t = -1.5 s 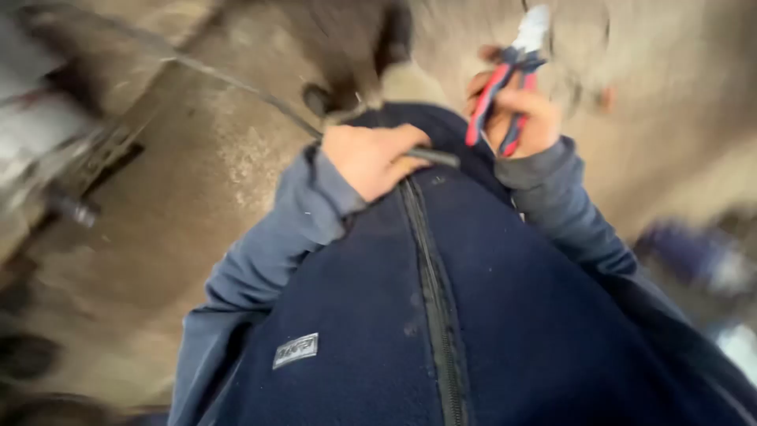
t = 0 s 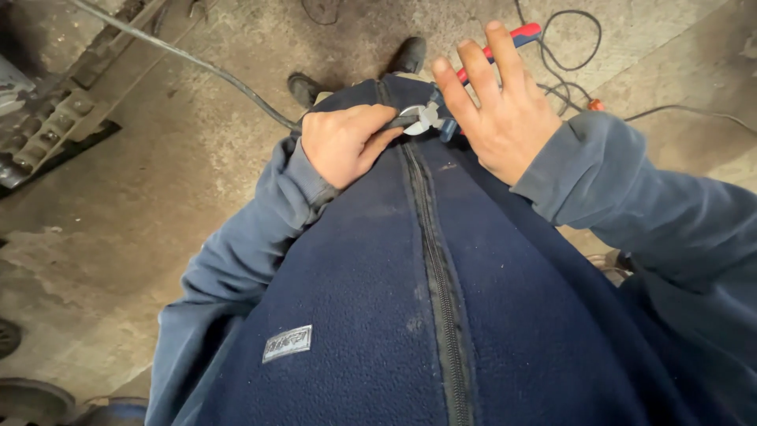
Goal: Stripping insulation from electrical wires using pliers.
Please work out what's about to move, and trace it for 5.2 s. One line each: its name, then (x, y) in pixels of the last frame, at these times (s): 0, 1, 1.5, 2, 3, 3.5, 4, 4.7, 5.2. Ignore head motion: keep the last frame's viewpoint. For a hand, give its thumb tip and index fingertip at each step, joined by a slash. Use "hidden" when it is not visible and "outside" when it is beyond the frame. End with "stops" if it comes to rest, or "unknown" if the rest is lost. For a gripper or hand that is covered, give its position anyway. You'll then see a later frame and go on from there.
red and blue cutting pliers: (453, 95) (456, 88) (451, 99) (447, 91) (468, 132) (450, 115) (447, 107) (456, 119) (477, 141)
grey electrical cable: (246, 90) (236, 90) (243, 98) (245, 107) (274, 93) (270, 103) (257, 98) (262, 91) (282, 79)
left hand: (398, 132)/(393, 118) (399, 124)/(395, 114) (399, 124)/(396, 113) (397, 125)/(392, 118) (398, 143)/(398, 132) (402, 141)/(393, 130) (404, 133)/(389, 128) (400, 144)/(396, 133) (400, 145)/(408, 130)
right hand: (472, 110)/(439, 60) (484, 102)/(435, 59) (468, 92)/(442, 58) (461, 91)/(428, 55) (509, 162)/(464, 163) (483, 115)/(431, 73) (465, 111)/(432, 57) (484, 113)/(437, 77) (520, 177)/(490, 184)

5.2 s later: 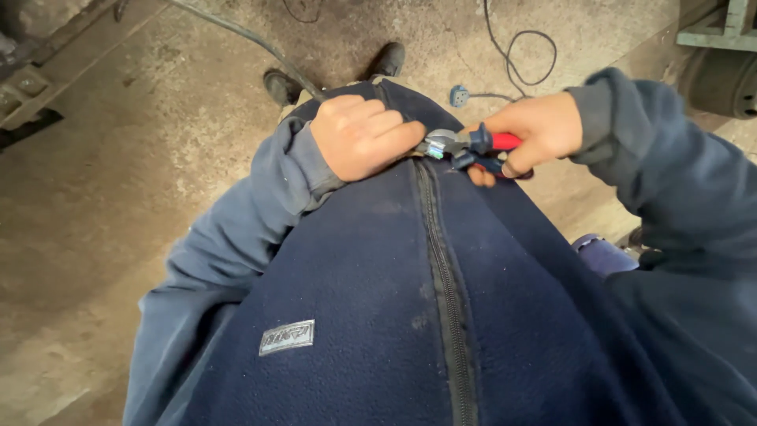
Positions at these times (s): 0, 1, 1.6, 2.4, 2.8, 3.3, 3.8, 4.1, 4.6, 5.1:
red and blue cutting pliers: (477, 146) (461, 114) (498, 123) (484, 121) (542, 96) (515, 92) (460, 121) (455, 118) (451, 118) (457, 129)
grey electrical cable: (290, 66) (260, 81) (265, 71) (265, 69) (260, 69) (272, 85) (264, 95) (261, 93) (263, 86) (271, 86)
left hand: (406, 144)/(416, 130) (417, 138)/(389, 134) (417, 140)/(397, 134) (424, 136)/(397, 133) (419, 137)/(391, 131) (410, 141)/(404, 125) (409, 135)/(396, 123) (409, 136)/(393, 125) (406, 140)/(399, 124) (407, 143)/(399, 129)
right hand: (517, 183)/(487, 189) (496, 131)/(453, 73) (523, 141)/(490, 71) (498, 116)/(473, 88) (505, 139)/(510, 98) (499, 149)/(491, 87) (497, 128)/(459, 79) (485, 130)/(445, 82) (478, 137)/(436, 94) (487, 132)/(450, 86)

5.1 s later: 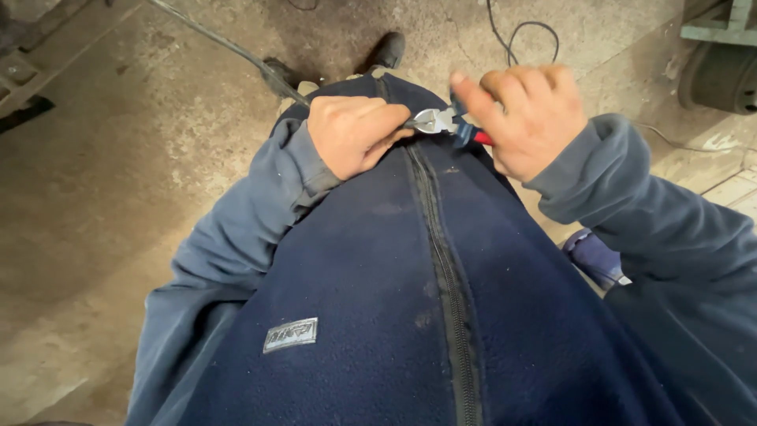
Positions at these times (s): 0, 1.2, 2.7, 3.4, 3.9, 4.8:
red and blue cutting pliers: (461, 121) (468, 119) (450, 115) (450, 126) (543, 92) (445, 111)
grey electrical cable: (270, 73) (266, 81) (267, 82) (269, 87) (259, 82) (275, 88)
left hand: (410, 135)/(401, 120) (407, 133)/(389, 122) (404, 130)/(390, 123) (408, 134)/(394, 120) (393, 130)/(394, 113) (398, 125)/(387, 112)
right hand: (491, 125)/(456, 76) (491, 133)/(477, 91) (477, 109)/(453, 65) (433, 147)/(448, 108) (528, 135)/(520, 80) (472, 127)/(443, 61)

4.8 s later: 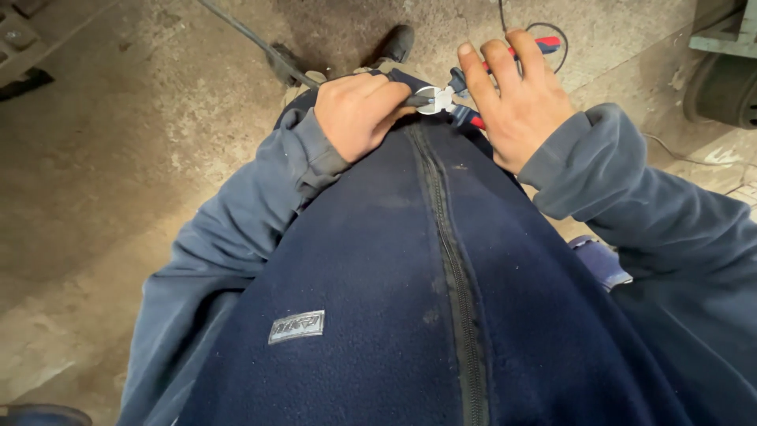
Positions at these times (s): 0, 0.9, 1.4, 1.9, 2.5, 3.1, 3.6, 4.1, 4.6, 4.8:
red and blue cutting pliers: (461, 99) (511, 89) (470, 102) (464, 100) (466, 100) (485, 120) (475, 117) (473, 107) (471, 107) (467, 104)
grey electrical cable: (290, 66) (295, 58) (281, 67) (266, 66) (258, 53) (268, 53) (286, 58) (269, 54) (251, 55) (255, 64)
left hand: (413, 112)/(402, 98) (419, 120)/(409, 103) (417, 107)/(403, 98) (413, 103)/(404, 105) (407, 97)/(401, 112) (428, 123)/(427, 108) (424, 128)/(423, 112) (418, 115)/(430, 100) (416, 121)/(423, 106) (415, 115)/(421, 103)
right hand: (487, 119)/(464, 47) (523, 128)/(509, 49) (498, 112)/(485, 50) (489, 104)/(479, 43) (496, 98)/(495, 45) (524, 124)/(506, 70) (505, 116)/(489, 62) (503, 114)/(492, 55) (497, 102)/(488, 48) (493, 105)/(485, 68)

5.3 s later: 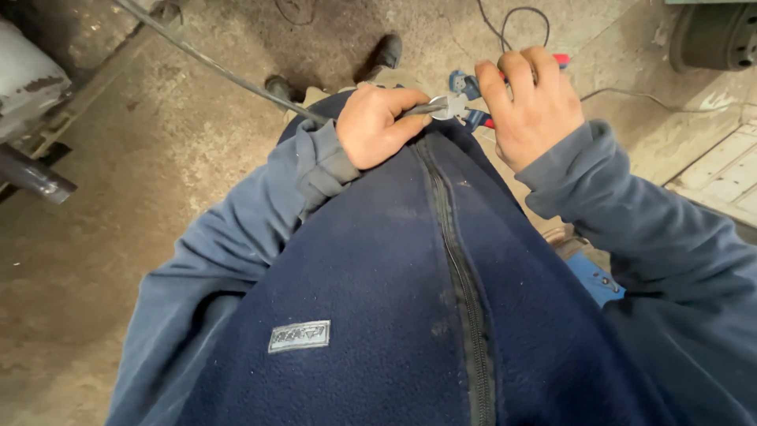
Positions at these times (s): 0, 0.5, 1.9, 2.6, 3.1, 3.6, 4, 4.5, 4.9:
red and blue cutting pliers: (473, 104) (467, 114) (495, 106) (524, 77) outside hidden hidden hidden hidden
grey electrical cable: (266, 95) (269, 100) (274, 94) (284, 81) (303, 79) (353, 72) (307, 54) outside outside
left hand: (425, 122)/(428, 111) (425, 126)/(430, 111) (432, 125)/(433, 110) (426, 130)/(432, 116) (430, 91)/(432, 67) (437, 84)/(415, 64) (402, 54)/(395, 63) (424, 82)/(425, 69) (422, 66)/(412, 67)
right hand: (502, 111)/(482, 68) (496, 113)/(483, 82) (472, 116)/(475, 91) (475, 128)/(467, 72) outside (475, 4)/(462, 1) (452, 65)/(448, 64) (439, 81)/(434, 86) (433, 81)/(424, 68)

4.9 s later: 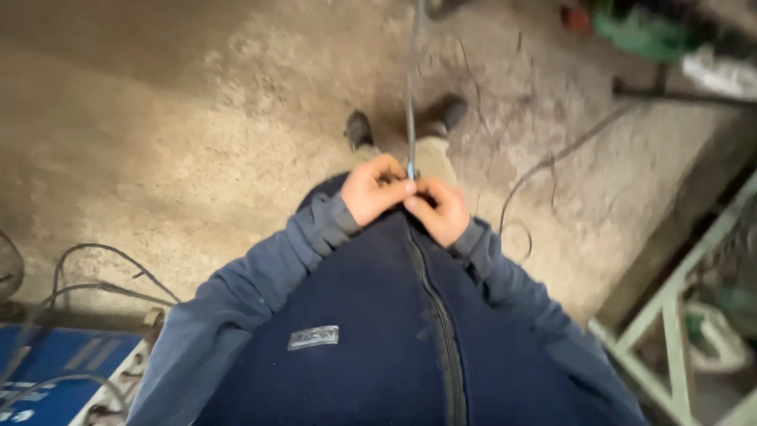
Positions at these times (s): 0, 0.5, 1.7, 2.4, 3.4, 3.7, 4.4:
grey electrical cable: (410, 112) (409, 145) (407, 143) (398, 149) (414, 162) (419, 163) (433, 159)
left hand: (410, 187)/(403, 183) (399, 179)/(406, 179) (419, 175)/(397, 180) (390, 178)/(390, 202) (408, 197)/(394, 207) (408, 179)/(396, 168) (445, 131)/(438, 145)
right hand: (410, 201)/(410, 190) (416, 186)/(405, 195) (415, 171)/(418, 155) (397, 194)/(384, 164) (406, 196)/(434, 174) (411, 185)/(425, 176) (420, 177)/(425, 167)

